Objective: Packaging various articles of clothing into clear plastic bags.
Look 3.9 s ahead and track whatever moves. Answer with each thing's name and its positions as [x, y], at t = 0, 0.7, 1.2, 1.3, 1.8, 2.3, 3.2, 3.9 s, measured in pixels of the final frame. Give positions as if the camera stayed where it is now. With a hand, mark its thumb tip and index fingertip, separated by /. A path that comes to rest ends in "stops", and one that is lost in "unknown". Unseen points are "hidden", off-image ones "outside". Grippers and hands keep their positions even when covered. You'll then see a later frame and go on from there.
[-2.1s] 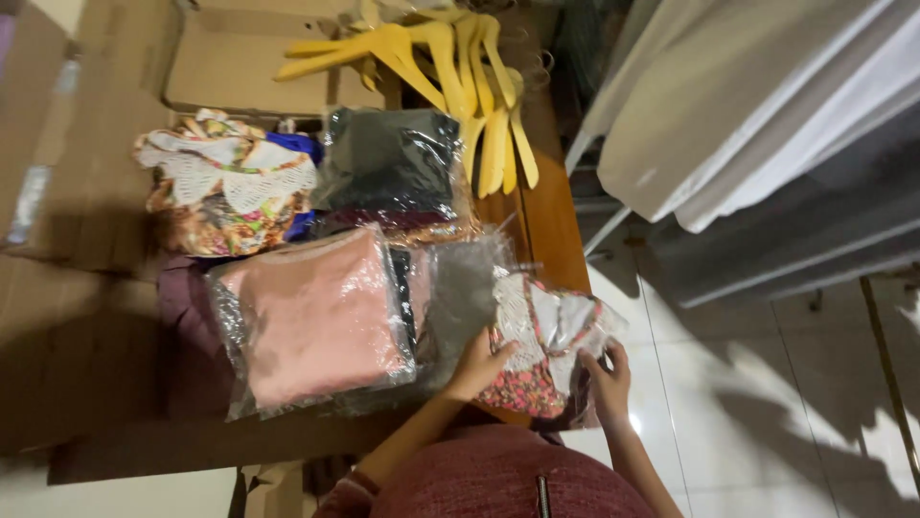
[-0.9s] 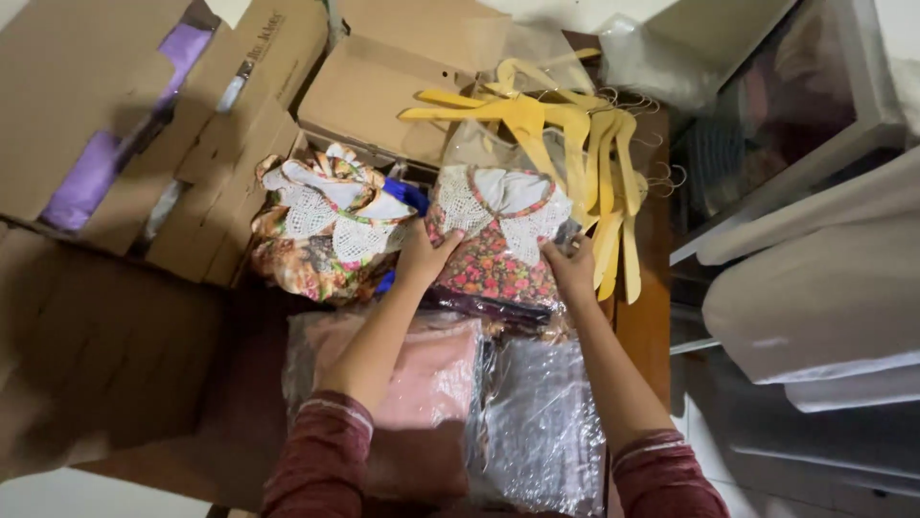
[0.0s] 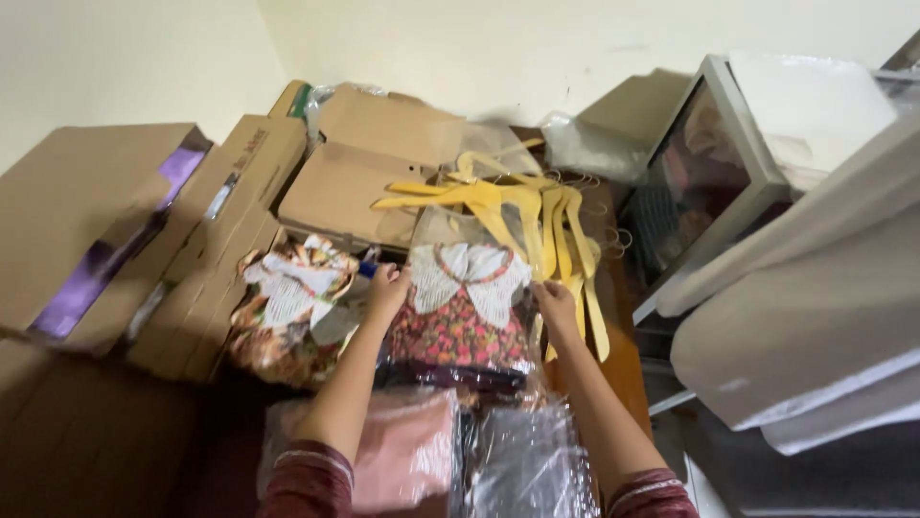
bagged red floral garment with lace collar: [463, 305] [464, 320] [466, 368] [467, 375] [450, 313] [458, 333] stops
clear plastic bag: hidden hidden hidden hidden hidden hidden [514, 494] outside
left hand: [410, 269]/[397, 264] [386, 249]/[374, 237] [403, 352]/[399, 307] [407, 342]/[404, 332] [393, 236]/[385, 231] [397, 310]/[364, 276] outside outside/[455, 515]
right hand: [536, 283]/[536, 283] [562, 291]/[589, 283] [542, 373]/[546, 331] [546, 377]/[547, 349] [518, 253]/[516, 258] [566, 333]/[573, 323] outside/[541, 517] outside

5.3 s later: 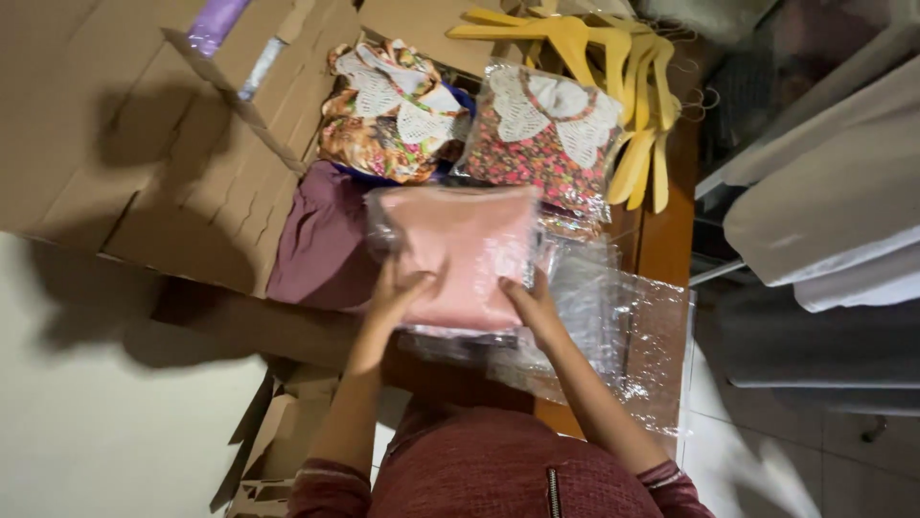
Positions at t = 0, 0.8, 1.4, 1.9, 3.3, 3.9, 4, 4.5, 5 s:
bagged pink garment: [457, 259] [477, 238] [476, 228] [472, 232] [462, 224] stops
folded mauve garment: [323, 242] [323, 242] [342, 229] [316, 236] [634, 375] [717, 486] [725, 493] [730, 480] outside
clear plastic bag: [618, 345] [618, 345] [618, 345] [618, 345] [618, 345] [618, 345] [618, 345] [593, 313] [721, 305]
left hand: [429, 276]/[405, 246] [439, 275]/[415, 229] [335, 257]/[341, 253] [312, 255]/[296, 239] [620, 335]/[625, 276] [621, 371]/[631, 349] [627, 385]/[634, 351] [616, 381]/[636, 355] [737, 335]/[774, 361]
right hand: [503, 280]/[531, 265] [427, 227]/[448, 180] [440, 219]/[458, 178] [444, 220]/[460, 180] [671, 413]/[659, 409] outside outside outside outside

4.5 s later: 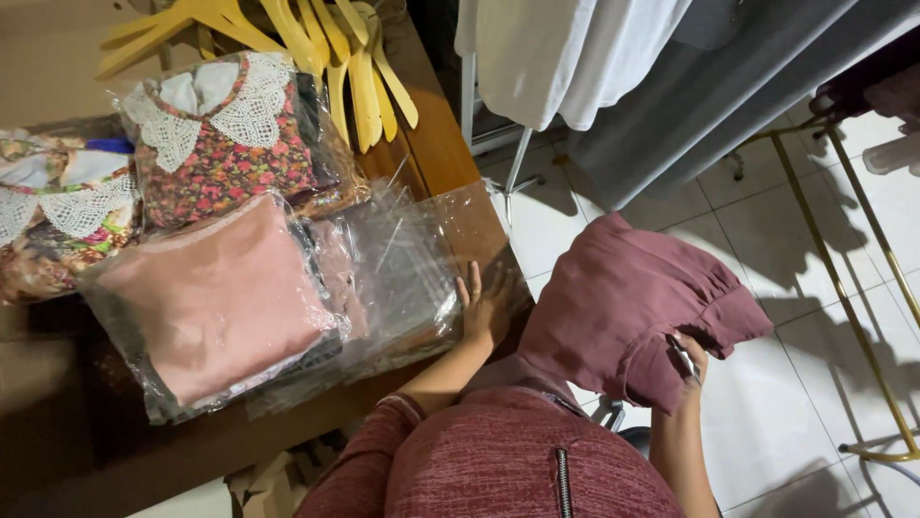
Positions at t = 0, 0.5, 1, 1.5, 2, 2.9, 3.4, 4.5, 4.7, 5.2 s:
folded mauve garment: [637, 314] [697, 310] [644, 313] [584, 331] [582, 331] [560, 329] [507, 297] [492, 273] [485, 268] [450, 288]
clear plastic bag: [446, 266] [490, 214] [412, 186] [431, 209] [432, 209] [417, 199] [419, 196] [403, 226] [401, 227] [391, 234]
left hand: [508, 303]/[509, 269] [536, 218]/[571, 223] [463, 268]/[474, 259] [476, 275]/[457, 279] [457, 264]/[467, 256] [421, 253]/[441, 230] [413, 280]/[443, 226] [435, 318]/[452, 271] [442, 320]/[453, 275] [445, 309]/[459, 264]
right hand: [681, 335]/[676, 339] [696, 335]/[688, 334] [691, 347]/[682, 343] [635, 345]/[624, 347] [626, 344]/[618, 347] [621, 374]/[614, 373] [563, 292]/[559, 290] [518, 277]/[511, 272] [519, 283]/[503, 276] [477, 320]/[489, 281]

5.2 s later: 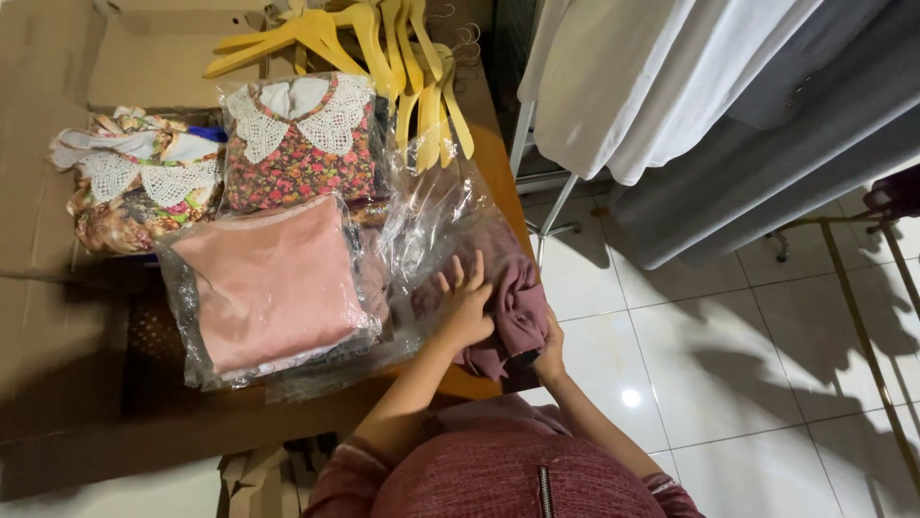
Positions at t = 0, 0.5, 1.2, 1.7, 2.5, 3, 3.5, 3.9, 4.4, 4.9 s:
folded mauve garment: [492, 295] [503, 298] [536, 289] [524, 277] [488, 256] [497, 280] [484, 257] [487, 261] [464, 268] [475, 264]
clear plastic bag: [453, 230] [455, 227] [499, 223] [485, 228] [474, 222] [478, 247] [480, 245] [492, 260] [489, 281] [498, 282]
left hand: [484, 314]/[504, 273] [498, 314]/[530, 278] [475, 305]/[483, 269] [496, 334]/[500, 302] [525, 303]/[537, 282] [505, 346]/[520, 312] [506, 338]/[533, 305] [542, 345]/[587, 310] [567, 389]/[613, 359] [463, 282]/[479, 256]
right hand: [513, 330]/[530, 294] [539, 316]/[535, 309] [568, 308]/[553, 301] [545, 307]/[535, 306] [520, 301]/[512, 291] [526, 335]/[515, 334] [497, 310]/[493, 304] [488, 285]/[484, 277] [498, 280]/[495, 267] [493, 320]/[504, 300]

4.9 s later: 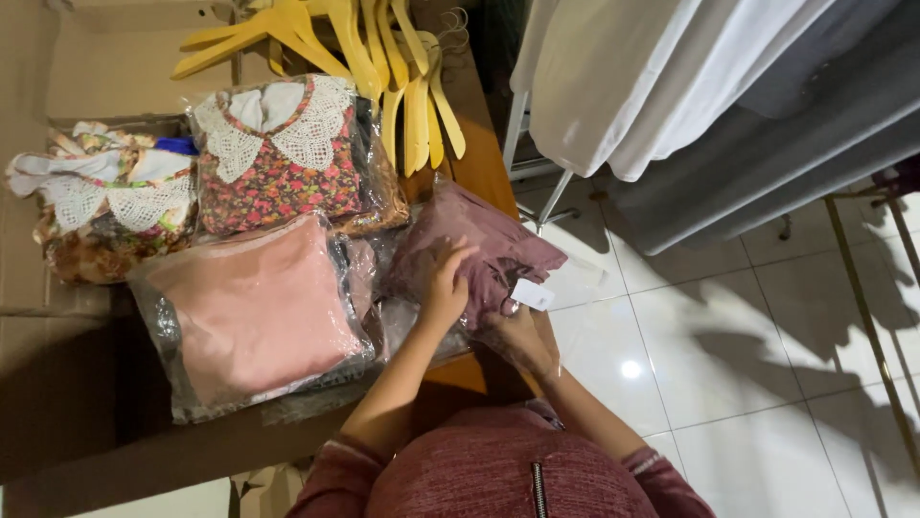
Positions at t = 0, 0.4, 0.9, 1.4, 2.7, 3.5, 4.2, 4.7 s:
folded mauve garment: [471, 256] [486, 263] [485, 253] [487, 279] [493, 266] stops
clear plastic bag: [496, 273] [507, 281] [500, 268] [504, 279] [496, 250] [501, 252] stops
left hand: [459, 276]/[475, 249] [452, 273]/[458, 239] [437, 255]/[411, 233] [458, 358]/[442, 353] [432, 223]/[423, 222] [428, 223]/[428, 218] [424, 231]/[416, 224] [424, 232]/[410, 237]
right hand: [492, 315]/[503, 293] [565, 346]/[559, 338] [495, 312]/[507, 308] [626, 343]/[619, 336] [602, 232]/[593, 232] [623, 242]/[620, 236] [633, 252]/[628, 256] [609, 245]/[606, 240]

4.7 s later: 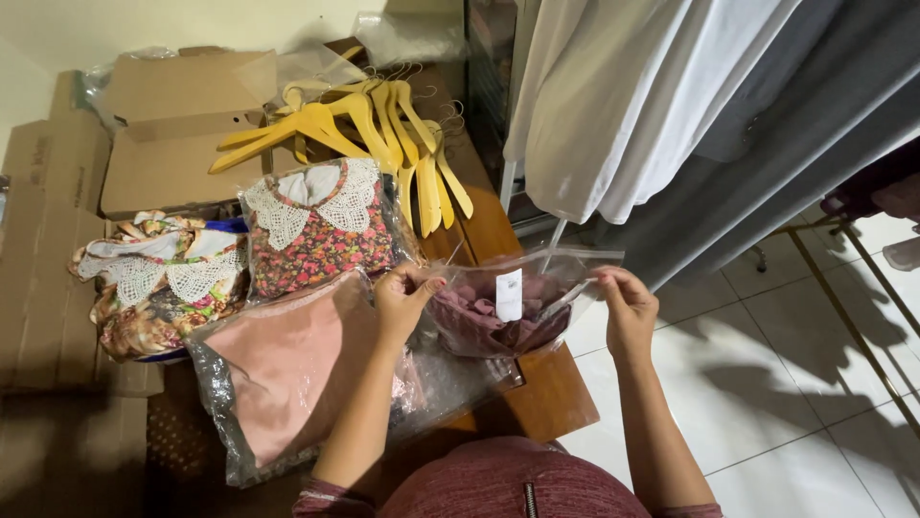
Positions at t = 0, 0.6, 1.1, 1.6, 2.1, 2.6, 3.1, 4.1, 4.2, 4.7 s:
folded mauve garment: [500, 312] [508, 313] [503, 322] [499, 328] [502, 333] [498, 323] stops
clear plastic bag: [509, 299] [513, 300] [508, 302] [498, 314] [501, 327] [502, 311] [492, 313] [503, 307] stops
left hand: [441, 280]/[429, 286] [448, 281]/[431, 286] [437, 271]/[429, 280] [432, 279]/[430, 278] [447, 345]/[455, 299] [437, 291]/[441, 274] [424, 280]/[417, 286] [438, 282]/[428, 286] stops
right hand: [603, 279]/[600, 275] [603, 284]/[600, 281] [602, 278]/[596, 283] [598, 305]/[579, 298] [596, 325]/[575, 323] [572, 274]/[573, 252] [546, 297]/[528, 290] [568, 296]/[533, 298] [601, 273]/[558, 259] [591, 305]/[594, 300]

